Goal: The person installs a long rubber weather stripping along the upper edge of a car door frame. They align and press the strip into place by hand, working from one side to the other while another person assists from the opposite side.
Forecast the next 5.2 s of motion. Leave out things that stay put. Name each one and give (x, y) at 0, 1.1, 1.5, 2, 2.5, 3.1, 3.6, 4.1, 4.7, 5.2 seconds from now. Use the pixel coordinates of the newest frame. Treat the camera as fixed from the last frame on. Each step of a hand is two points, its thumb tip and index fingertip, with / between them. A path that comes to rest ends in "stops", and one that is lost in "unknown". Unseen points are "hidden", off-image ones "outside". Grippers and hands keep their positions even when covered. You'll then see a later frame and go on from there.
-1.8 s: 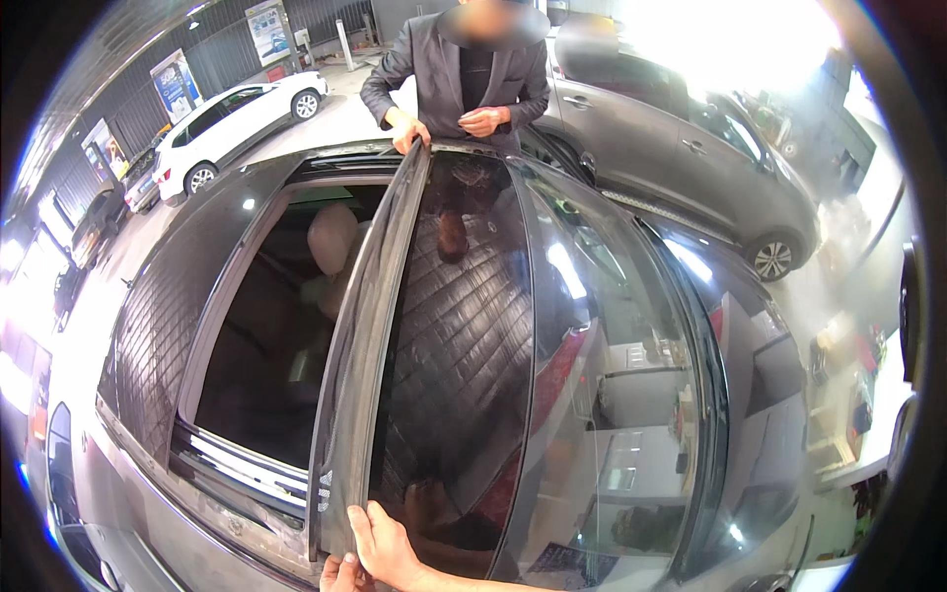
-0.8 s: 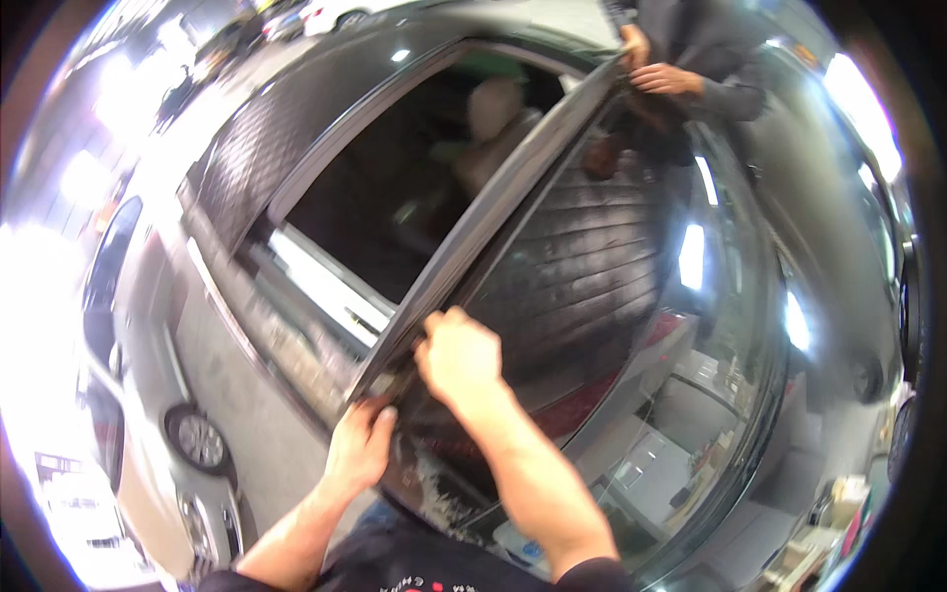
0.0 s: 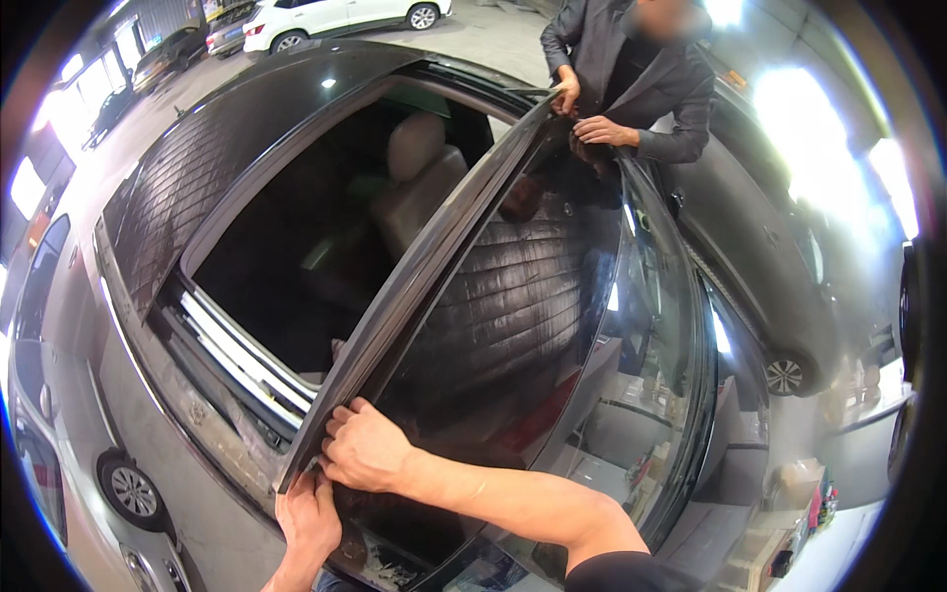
long black rubber weather strip: (422, 266) (426, 261) (424, 262) (424, 260) (425, 259) (423, 259) (421, 260) (435, 268) (424, 295) (399, 339)
left hand: (324, 479)/(321, 476) (325, 477)/(321, 483) (324, 478)/(321, 484) (324, 477)/(321, 485) (322, 480)/(321, 486) (323, 481)/(321, 483) (322, 477)/(323, 482) (333, 499)/(333, 488) (339, 510)/(342, 491) (325, 524)/(329, 492)
right hand: (330, 463)/(342, 453) (335, 465)/(343, 451) (333, 463)/(343, 452) (334, 462)/(342, 451) (333, 465)/(344, 453) (334, 463)/(341, 452) (329, 463)/(341, 451) (330, 462)/(345, 457) (346, 472)/(356, 467) (322, 502)/(318, 485)

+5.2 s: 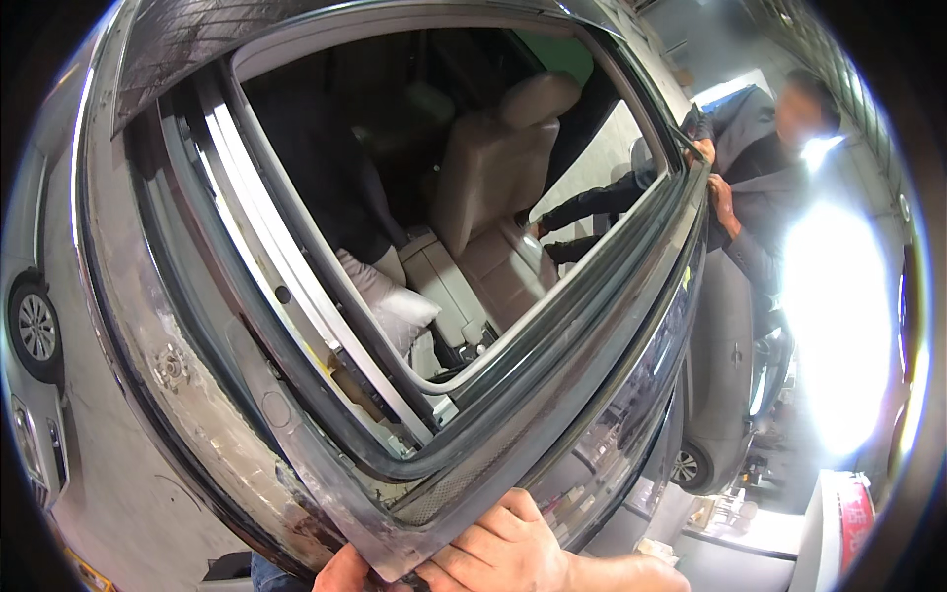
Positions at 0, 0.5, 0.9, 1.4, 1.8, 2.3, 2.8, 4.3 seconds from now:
long black rubber weather strip: (607, 385) (596, 406) (584, 420) (577, 409) (599, 394) (587, 379) (589, 402) (571, 426)
left hand: (404, 586)/(408, 542) (390, 589)/(403, 565) outside/(402, 563) (393, 570)/(409, 544) (377, 539)/(389, 528) (402, 513)/(397, 504) (430, 536)/(419, 527) (433, 549)/(454, 535)
right hand: (431, 575)/(430, 553) (427, 581)/(430, 566) (422, 574)/(431, 562) outside/(458, 581) (461, 544)/(484, 507) (477, 544)/(491, 511) (489, 544)/(482, 515) (520, 545)/(521, 514)

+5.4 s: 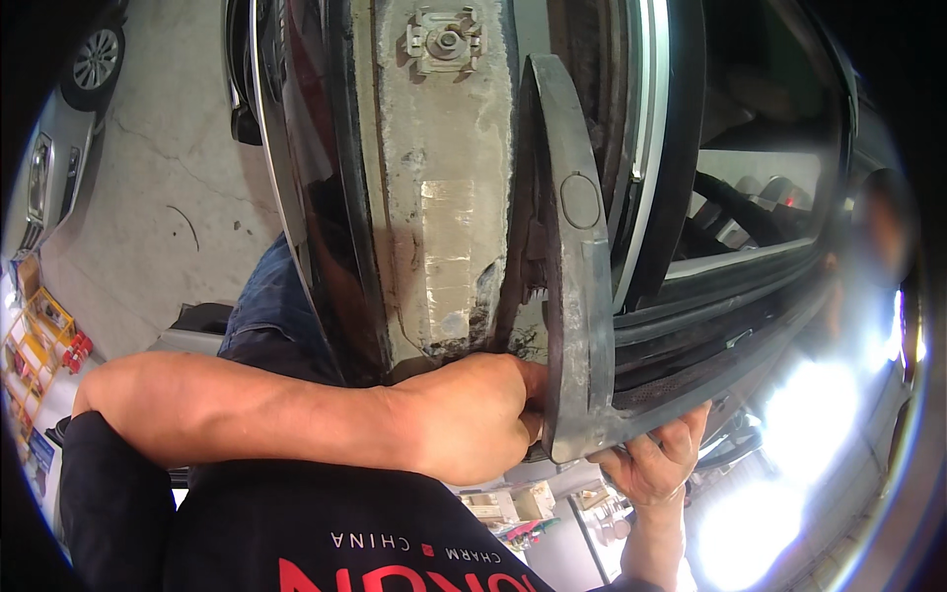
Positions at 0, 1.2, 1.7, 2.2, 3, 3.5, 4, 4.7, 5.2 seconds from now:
left hand: (539, 424)/(558, 415) (529, 431)/(536, 423) (535, 426)/(527, 429) (538, 425)/(535, 429) (536, 422)/(554, 418) (549, 431)/(558, 413) (563, 437)/(560, 414) (536, 429)/(545, 423) (544, 433)/(557, 428)

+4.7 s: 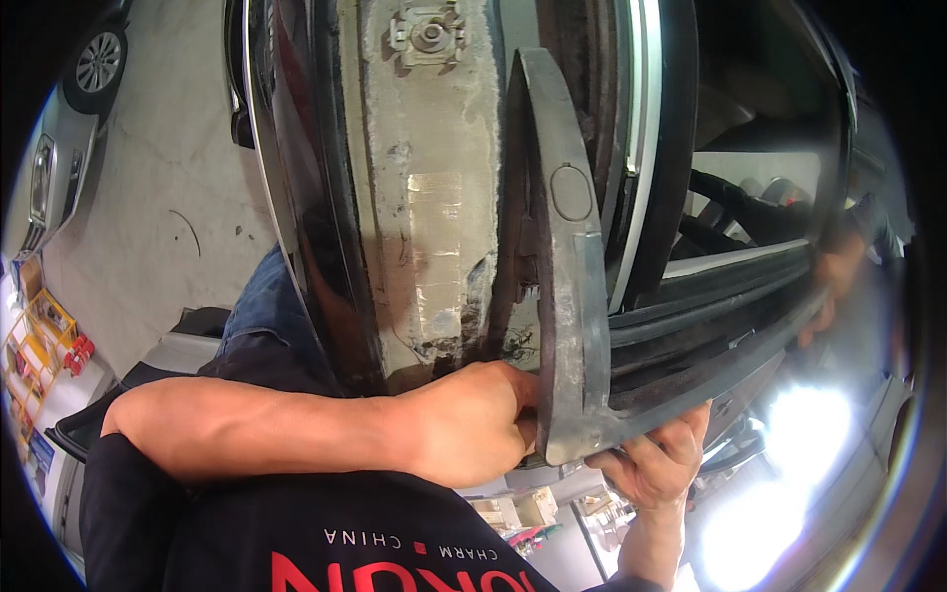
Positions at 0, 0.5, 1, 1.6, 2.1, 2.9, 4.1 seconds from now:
long black rubber weather strip: (710, 382) (714, 383) (711, 381) (706, 379) (718, 357) (705, 367) (689, 383)
left hand: (533, 432)/(543, 425) (541, 435)/(555, 431) (564, 473)/(568, 415) (554, 466)/(563, 426) (553, 460)/(562, 425) (528, 444)/(577, 457) (514, 459)/(537, 444)
right hand: (578, 459)/(615, 429) (579, 458)/(613, 430) (577, 458)/(612, 423) (580, 454)/(605, 422) (593, 449)/(610, 419) (720, 391)/(716, 362) (723, 403)/(735, 358)

